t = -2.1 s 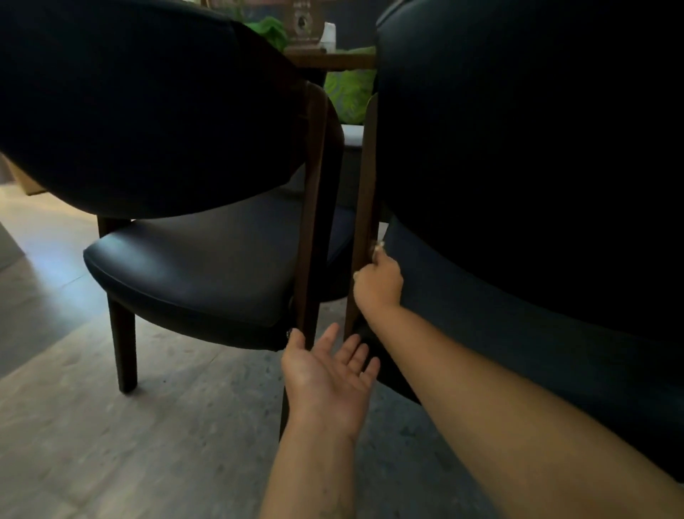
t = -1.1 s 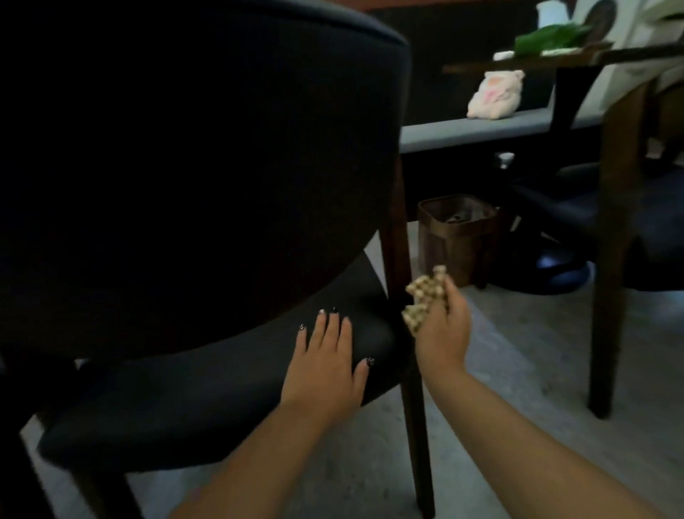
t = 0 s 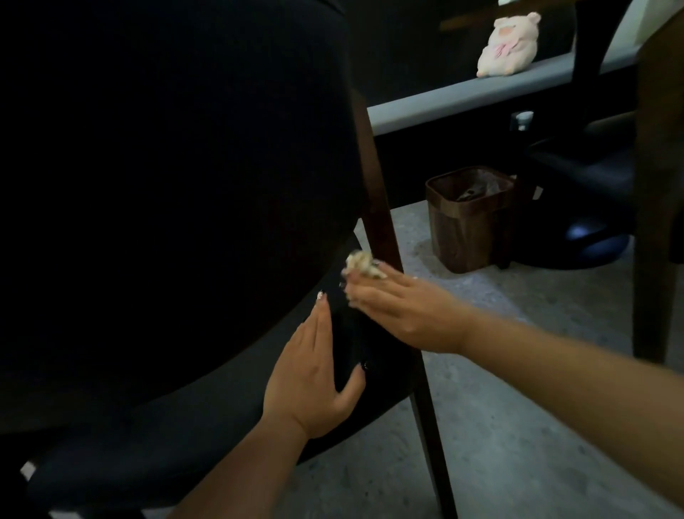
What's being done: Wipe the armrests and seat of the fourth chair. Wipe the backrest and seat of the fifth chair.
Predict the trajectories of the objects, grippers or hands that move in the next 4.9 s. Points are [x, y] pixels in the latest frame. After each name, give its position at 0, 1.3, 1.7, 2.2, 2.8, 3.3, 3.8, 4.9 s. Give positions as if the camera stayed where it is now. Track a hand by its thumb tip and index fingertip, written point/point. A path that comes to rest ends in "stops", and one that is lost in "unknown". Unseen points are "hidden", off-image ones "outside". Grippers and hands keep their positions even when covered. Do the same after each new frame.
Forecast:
green and beige checkered cloth: [362, 266] outside outside outside outside outside [42, 209] [3, 343]
right hand: [380, 310]/[357, 293] outside outside outside outside outside/[7, 181] [102, 175]/[59, 183] [6, 333]/outside

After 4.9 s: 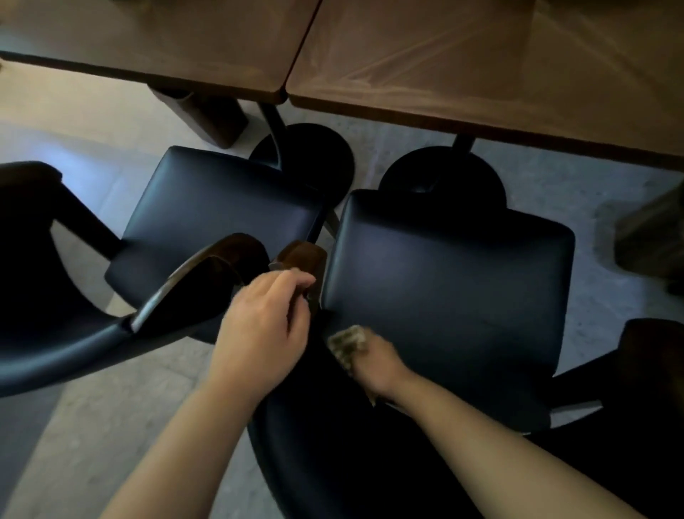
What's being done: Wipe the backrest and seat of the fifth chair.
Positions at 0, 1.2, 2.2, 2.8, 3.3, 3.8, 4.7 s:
green and beige checkered cloth: [347, 347] [376, 407] outside [296, 310] [401, 235] [366, 199] [350, 258]
left hand: [300, 298]/[311, 276] [335, 354]/[343, 339] [348, 333]/[365, 322] [222, 253]/[248, 241] [339, 235]/[326, 219] [340, 242]/[327, 190] [341, 252]/[336, 244]
right hand: [353, 348]/[338, 339] [388, 421]/[384, 412] outside [279, 316]/[298, 292] [402, 223]/[395, 227] [367, 216]/[355, 196] [349, 285]/[346, 259]

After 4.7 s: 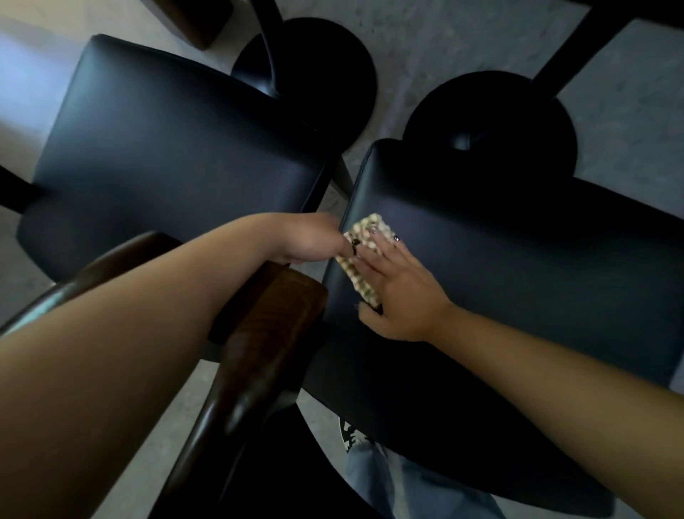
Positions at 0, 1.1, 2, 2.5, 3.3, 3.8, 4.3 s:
green and beige checkered cloth: [363, 255] [329, 358] [390, 136] [504, 154] outside [436, 168] [549, 222]
left hand: [351, 254]/[344, 238] [362, 248]/[358, 239] [363, 248]/[366, 243] [426, 247]/[443, 172] [436, 293]/[464, 194] [382, 281]/[377, 178] [376, 283]/[382, 173]
right hand: [358, 300]/[356, 254] [349, 389]/[329, 370] [386, 158]/[371, 133] [498, 183]/[498, 147] [681, 301]/outside [419, 197]/[419, 163] [543, 268]/[537, 231]

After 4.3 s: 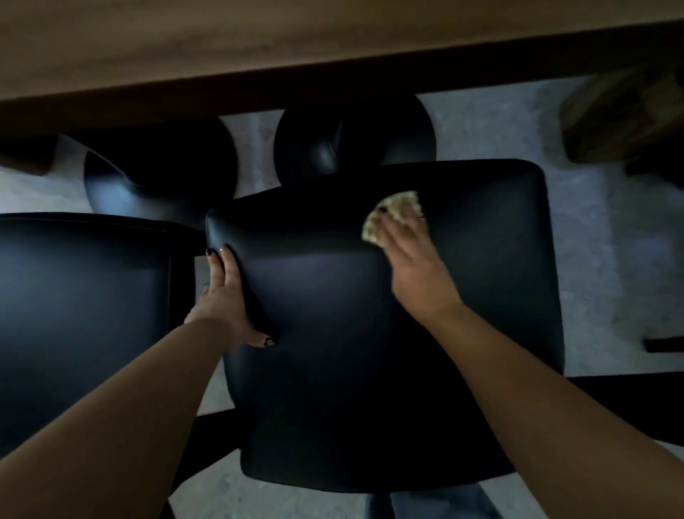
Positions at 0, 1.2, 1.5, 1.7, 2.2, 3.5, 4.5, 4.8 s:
green and beige checkered cloth: [391, 215] [261, 294] [431, 269] [562, 288] [272, 313] [574, 330] [292, 437] [318, 329]
left hand: [271, 345]/[225, 240] [248, 334]/[236, 246] [255, 329]/[305, 265] [264, 335]/[321, 277] [248, 315]/[292, 243] [249, 305]/[295, 247] [260, 301]/[289, 247] [261, 291]/[287, 244]
right hand: [407, 257]/[386, 227] [261, 339]/[255, 303] [438, 321]/[422, 277] [541, 321]/[561, 282] [261, 355]/[258, 325] [541, 354]/[575, 323] [319, 467]/[293, 459] [341, 351]/[319, 335]

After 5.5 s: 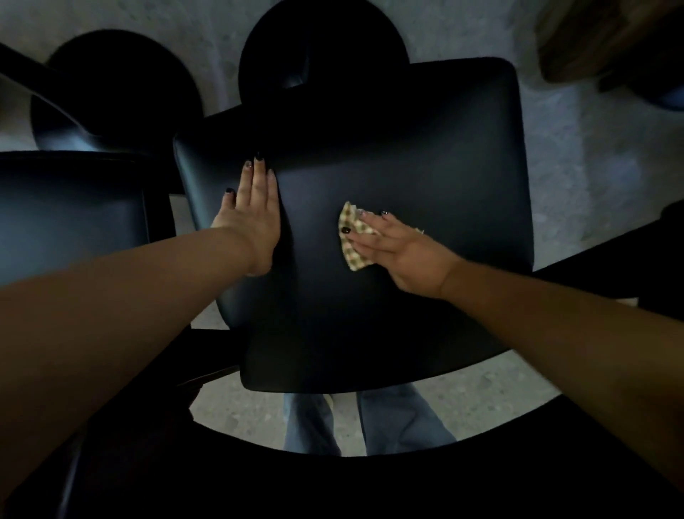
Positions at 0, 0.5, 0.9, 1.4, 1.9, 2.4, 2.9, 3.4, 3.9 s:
green and beige checkered cloth: [359, 235] [393, 254] [414, 234] [419, 273] [484, 280] [493, 321] [359, 355] [485, 279] [462, 293]
left hand: [262, 253]/[263, 168] [370, 230]/[340, 183] [402, 267]/[398, 234] [410, 267]/[421, 270] [479, 309]/[516, 281] [482, 340]/[518, 323] [337, 368]/[349, 365] [468, 287]/[501, 278] [441, 313]/[478, 299]
right hand: [392, 259]/[358, 244] [394, 215]/[372, 220] [432, 192]/[425, 183] [612, 246]/[592, 206] [632, 248]/[643, 199] [632, 243]/[647, 190] [646, 251]/[654, 195] [642, 245]/[649, 197] [630, 241]/[651, 192]

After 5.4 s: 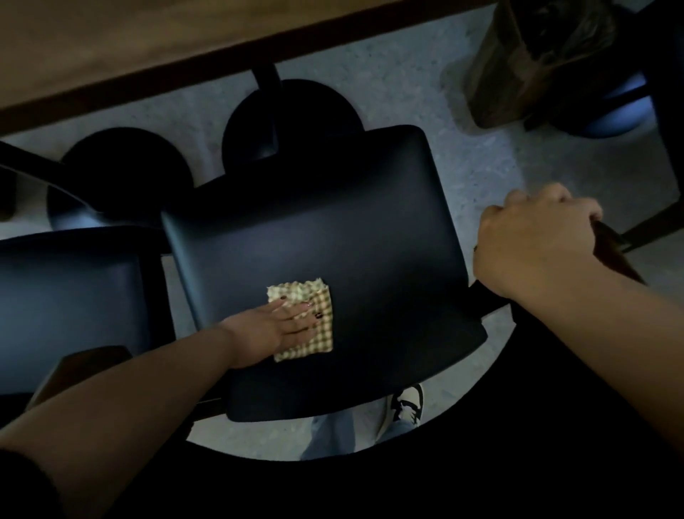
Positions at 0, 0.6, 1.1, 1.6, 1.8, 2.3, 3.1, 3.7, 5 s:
green and beige checkered cloth: [302, 319] [298, 318] [316, 281] [319, 279] [316, 278] [307, 278] [289, 321] [342, 298] hidden
left hand: [276, 334]/[317, 328] [265, 341]/[258, 264] [271, 314]/[254, 266] [298, 283]/[296, 287] [283, 274]/[281, 276] [285, 340]/[239, 266] [285, 330]/[239, 267] [282, 338]/[241, 267] unknown
right hand: [490, 253]/[508, 216] [321, 306]/[322, 282] [331, 292]/[329, 285] [328, 294]/[329, 287] [330, 303]/[324, 280] [325, 314]/[296, 284] [301, 328]/[282, 321] [357, 336]/[332, 298] unknown

